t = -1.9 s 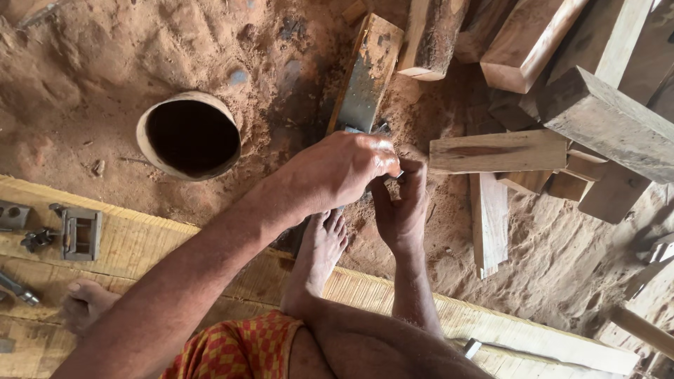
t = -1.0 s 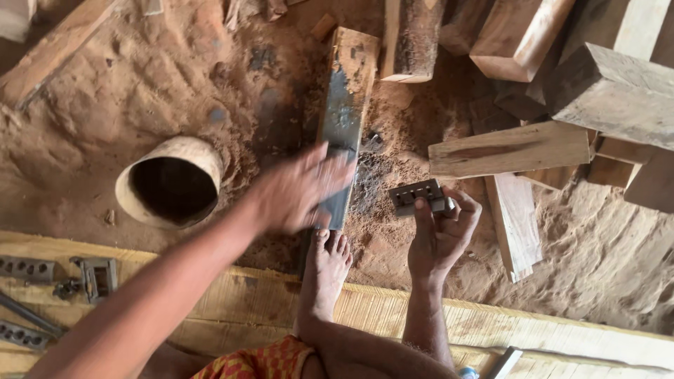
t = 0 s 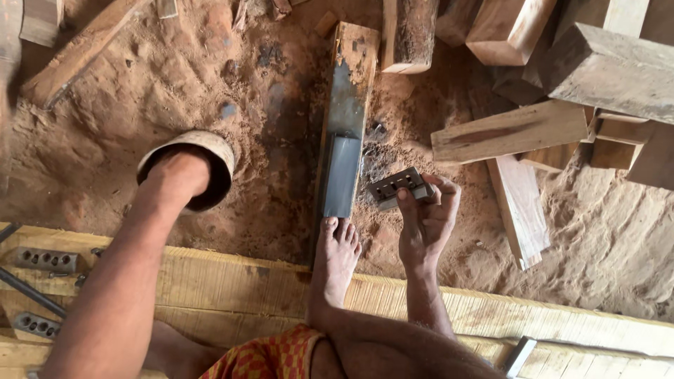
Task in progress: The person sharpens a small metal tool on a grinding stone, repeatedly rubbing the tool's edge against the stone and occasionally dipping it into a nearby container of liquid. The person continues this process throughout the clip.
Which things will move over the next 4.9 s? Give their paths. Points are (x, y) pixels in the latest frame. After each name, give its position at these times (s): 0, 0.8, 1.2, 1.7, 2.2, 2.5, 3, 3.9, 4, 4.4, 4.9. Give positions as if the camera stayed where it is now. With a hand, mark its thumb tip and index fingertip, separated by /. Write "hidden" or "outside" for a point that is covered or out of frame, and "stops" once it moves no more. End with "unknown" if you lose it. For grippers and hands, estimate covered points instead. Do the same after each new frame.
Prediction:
metal blade in sharpening holder: (399, 187) (402, 190) (397, 193) (379, 188) (371, 222) (368, 222) (364, 224) (354, 224) (354, 223) (358, 220) (348, 218)
left hand: (193, 159)/(202, 157) (339, 232)/(362, 191) (341, 256)/(361, 206) (379, 217)/(378, 170) (359, 222)/(378, 205) (354, 210)/(369, 195) (347, 212)/(375, 183) (340, 205)/(352, 197) (340, 202)/(351, 195) (346, 209)/(364, 200) (333, 204)/(345, 195)
right hand: (402, 191)/(422, 176) (408, 194)/(430, 181) (407, 200)/(422, 186) (395, 172)/(388, 162) (377, 191)/(362, 198) (369, 197)/(363, 218) (357, 199)/(351, 231) (356, 197)/(346, 227) (356, 197)/(348, 225) (359, 198)/(353, 217) (349, 196)/(345, 214)

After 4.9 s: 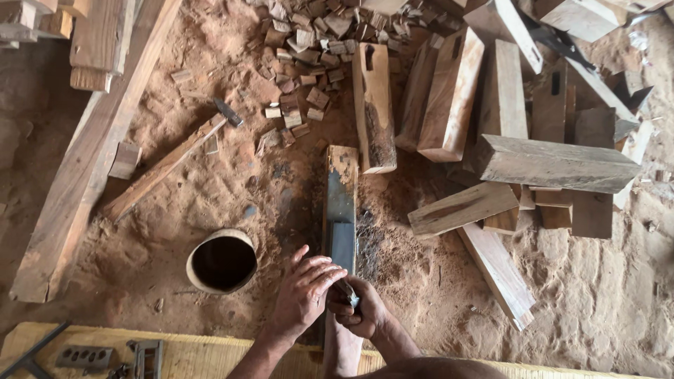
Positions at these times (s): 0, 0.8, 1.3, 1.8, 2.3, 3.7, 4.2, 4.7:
metal blade in sharpening holder: (347, 293) (345, 295) (346, 295) (348, 294) (357, 248) (368, 239) (373, 235) (371, 242)
left hand: (333, 279)/(342, 270) (332, 283)/(346, 271) (336, 282)/(346, 274) (337, 280)/(344, 276) (355, 302)/(355, 270) (400, 312)/(371, 242) (400, 306)/(372, 242) (399, 312)/(371, 245)
right hand: (346, 275)/(344, 291) (343, 278)/(346, 295) (345, 278)/(353, 293) (345, 273)/(344, 289) (358, 235)/(372, 224) (367, 229)/(370, 227) (365, 232)/(366, 228) (362, 246)/(351, 244)

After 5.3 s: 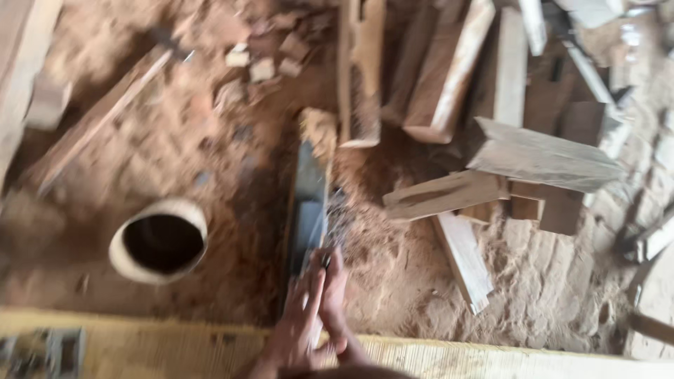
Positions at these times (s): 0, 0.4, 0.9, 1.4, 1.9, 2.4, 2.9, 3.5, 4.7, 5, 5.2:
metal blade in sharpening holder: (322, 265) (323, 240) (323, 249) (324, 252) (323, 257) (323, 264) (327, 264) (341, 223) (341, 222) (350, 204) (341, 233)
left hand: (351, 332)/(325, 256) (340, 314)/(319, 246) (344, 321)/(319, 252) (351, 326)/(328, 254) (351, 332)/(326, 255) (351, 339)/(324, 265) (345, 325)/(333, 258) (365, 286)/(340, 218) (368, 287)/(340, 222) (382, 262)/(347, 203) (369, 299)/(337, 233)
right hand: (316, 247)/(315, 245) (331, 223)/(317, 230) (329, 231)/(315, 236) (319, 243)/(317, 239) (319, 242)/(316, 239) (318, 251)/(317, 251) (325, 256)/(323, 258) (329, 224)/(325, 226) (330, 233)/(326, 235) (335, 212)/(330, 214) (332, 235)/(326, 237)

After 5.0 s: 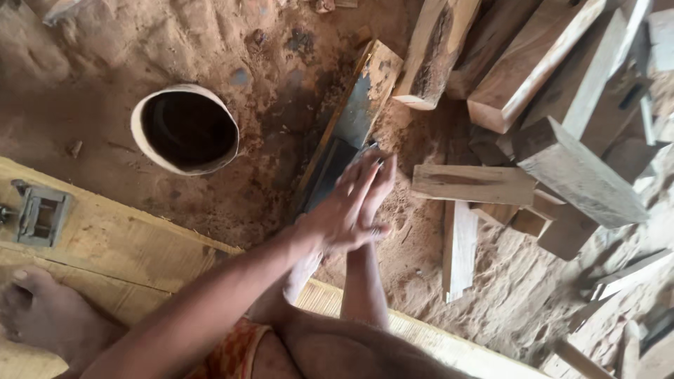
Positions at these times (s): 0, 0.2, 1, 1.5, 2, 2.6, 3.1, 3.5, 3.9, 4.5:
metal blade in sharpening holder: (374, 166) (355, 192) (378, 158) (369, 159) (371, 157) (342, 190) (341, 191) (363, 158) (376, 161) (364, 178)
left hand: (391, 234)/(372, 164) (365, 264)/(355, 191) (396, 225)/(374, 154) (378, 220)/(359, 157) (377, 218)/(360, 153) (355, 245)/(342, 178) (353, 261)/(334, 188) (366, 221)/(349, 157) (374, 219)/(366, 150) (370, 245)/(349, 172)
right hand: (355, 170)/(348, 169) (344, 192)/(336, 192) (357, 174)/(348, 173) (367, 156)/(358, 154) (369, 155)/(359, 156) (351, 181)/(331, 185) (353, 178)/(332, 175) (367, 148)/(353, 146) (383, 142)/(370, 137) (368, 161)/(350, 161)

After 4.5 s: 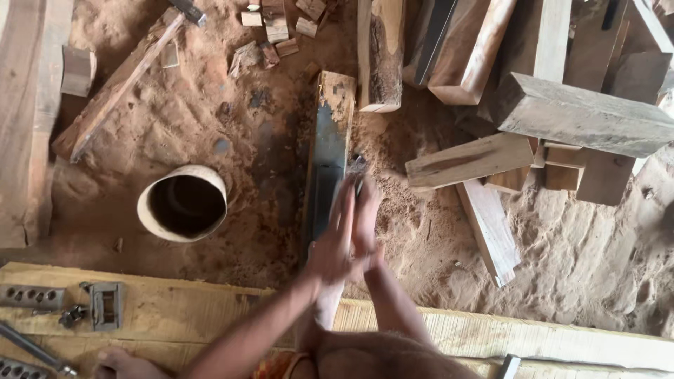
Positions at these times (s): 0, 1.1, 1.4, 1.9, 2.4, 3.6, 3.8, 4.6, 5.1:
metal blade in sharpening holder: (356, 189) (347, 225) (354, 180) (354, 180) (351, 187) (361, 186) (365, 177) (360, 179) (357, 182)
left hand: (379, 251)/(345, 188) (388, 285)/(346, 223) (388, 241)/(345, 182) (390, 246)/(349, 189) (387, 248)/(340, 185) (396, 244)/(354, 187) (404, 234)/(358, 175) (388, 241)/(350, 177) (383, 241)/(349, 177)
right hand: (352, 174)/(338, 179) (340, 203)/(338, 197) (342, 168)/(343, 168) (343, 172)/(338, 169) (346, 181)/(340, 179) (354, 178)/(345, 179) (353, 174)/(343, 174) (354, 167)/(343, 169) (355, 153)/(344, 154)

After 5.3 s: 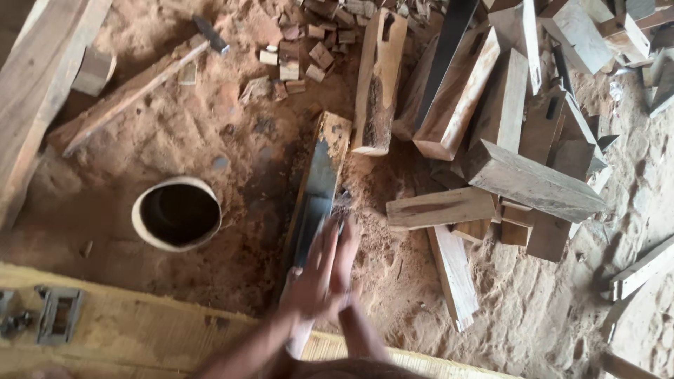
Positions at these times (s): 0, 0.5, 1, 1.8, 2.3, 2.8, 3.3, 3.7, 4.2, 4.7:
metal blade in sharpening holder: (339, 226) (334, 237) (326, 246) (344, 197) (338, 204) (338, 195) (336, 200) (333, 203) stops
left hand: (358, 290)/(331, 230) (354, 301)/(328, 235) (346, 304)/(317, 239) (356, 245)/(330, 194) (355, 259)/(329, 200) (345, 251)/(318, 199) (339, 256)/(319, 198) (337, 262)/(317, 205) stops
right hand: (333, 219)/(326, 220) (333, 224)/(324, 225) (327, 235)/(320, 232) (345, 183)/(342, 178) (344, 191)/(334, 188) (340, 183)/(333, 183) (332, 190)/(336, 184) (333, 193)/(331, 190) (328, 195)/(327, 190) (326, 194)/(324, 191)

